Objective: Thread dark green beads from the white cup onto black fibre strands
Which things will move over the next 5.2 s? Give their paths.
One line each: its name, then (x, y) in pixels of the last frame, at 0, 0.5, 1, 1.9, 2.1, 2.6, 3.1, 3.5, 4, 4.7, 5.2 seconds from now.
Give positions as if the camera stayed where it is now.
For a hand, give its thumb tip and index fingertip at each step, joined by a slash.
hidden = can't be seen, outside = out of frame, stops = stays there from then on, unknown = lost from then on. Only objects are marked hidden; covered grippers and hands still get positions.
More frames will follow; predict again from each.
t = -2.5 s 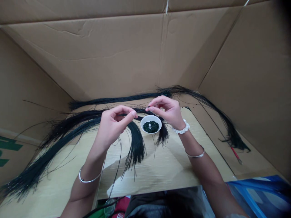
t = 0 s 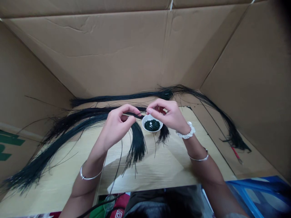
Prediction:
black fibre strand: (139, 114) (139, 105) (136, 104) (139, 106) (139, 106) (139, 107) (140, 110) stops
pinch of dark green beads: hidden hidden hidden (152, 101) (151, 102) (151, 103) (150, 106) (149, 106) stops
left hand: (135, 117)/(140, 114) (139, 106)/(139, 111) (135, 105)/(134, 110) (137, 108)/(136, 112) (138, 108)/(136, 112) (138, 109)/(137, 113) (137, 112)/(137, 116) (137, 112)/(137, 116) (137, 113)/(137, 117) stops
right hand: (147, 111)/(147, 114) (150, 105)/(148, 110) (148, 122)/(150, 123) (154, 101)/(151, 99) (153, 102)/(150, 100) (152, 104)/(150, 102) (151, 106)/(149, 104) stops

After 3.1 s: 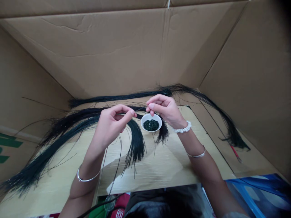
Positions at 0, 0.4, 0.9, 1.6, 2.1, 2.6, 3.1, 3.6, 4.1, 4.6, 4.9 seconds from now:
pinch of dark green beads: (148, 106) (146, 106) (146, 107) (146, 107) (146, 108) (144, 111) (142, 113) hidden hidden hidden hidden
right hand: (148, 106)/(147, 104) (148, 107)/(146, 105) (147, 108)/(146, 105) (147, 107)/(146, 105) (147, 108)/(146, 106) (145, 113)/(143, 110) (143, 113)/(143, 115) (144, 110)/(146, 112) (148, 118)/(149, 121) (148, 119)/(147, 121) (144, 106)/(141, 105)

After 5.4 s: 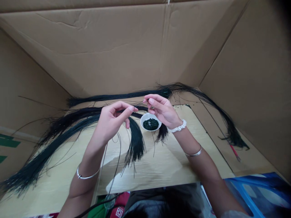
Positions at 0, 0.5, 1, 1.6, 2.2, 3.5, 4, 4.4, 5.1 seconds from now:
pinch of dark green beads: (152, 108) (152, 109) (152, 109) (152, 109) (148, 104) (146, 105) stops
right hand: (149, 101)/(146, 97) (149, 101)/(145, 98) (149, 101)/(145, 98) (149, 101)/(146, 99) (148, 101)/(145, 102) (146, 103)/(144, 104) (146, 103)/(144, 104) (147, 103)/(144, 104) (145, 104)/(143, 105)

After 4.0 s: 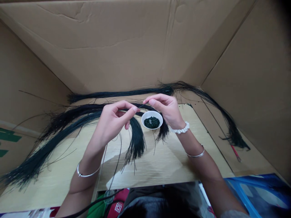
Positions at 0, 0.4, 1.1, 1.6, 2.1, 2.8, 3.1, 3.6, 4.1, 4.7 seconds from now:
black fibre strand: (139, 107) (139, 107) (139, 107) (139, 109) (141, 108) (136, 101) (135, 101) (136, 102) (139, 105) (139, 105)
pinch of dark green beads: (148, 102) (148, 102) (147, 103) (141, 108) hidden hidden hidden hidden hidden hidden
left hand: (138, 109)/(138, 112) (138, 109)/(138, 112) (138, 110)/(138, 113) (140, 110)/(138, 114) (139, 110)/(137, 110) (136, 103)/(135, 107) (136, 102)/(135, 107) (136, 103)/(136, 107) (139, 106)/(135, 110) (139, 107)/(136, 111)
right hand: (149, 101)/(146, 102) (149, 100)/(147, 101) (148, 102)/(145, 103) (143, 106)/(141, 106) (146, 104)/(145, 108) (149, 108)/(148, 111) (147, 119)/(149, 120) (147, 112)/(146, 113) (152, 100)/(152, 101) (155, 99)/(154, 100)

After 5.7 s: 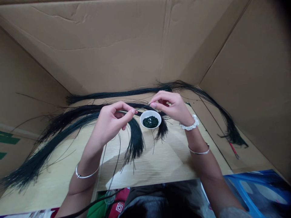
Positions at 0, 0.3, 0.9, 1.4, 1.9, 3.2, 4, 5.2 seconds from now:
pinch of dark green beads: (150, 104) (150, 104) (150, 105) (150, 105) (149, 106) (149, 110) (151, 109) (151, 108)
right hand: (150, 105)/(150, 107) (151, 106)/(150, 107) (151, 107)/(151, 107) (150, 107)/(150, 107) (150, 108)/(151, 109) (150, 112)/(150, 113) (152, 111)/(151, 110) (152, 110)/(152, 111)

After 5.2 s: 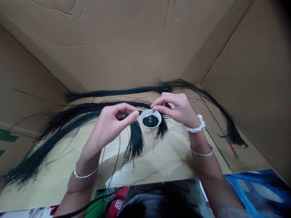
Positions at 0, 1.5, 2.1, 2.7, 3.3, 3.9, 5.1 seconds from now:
right hand: (153, 109)/(153, 110) (154, 103)/(149, 100) (151, 106)/(150, 106) (152, 105)/(151, 107) (150, 105)/(151, 109) (148, 102)/(151, 110) (146, 103)/(153, 111)

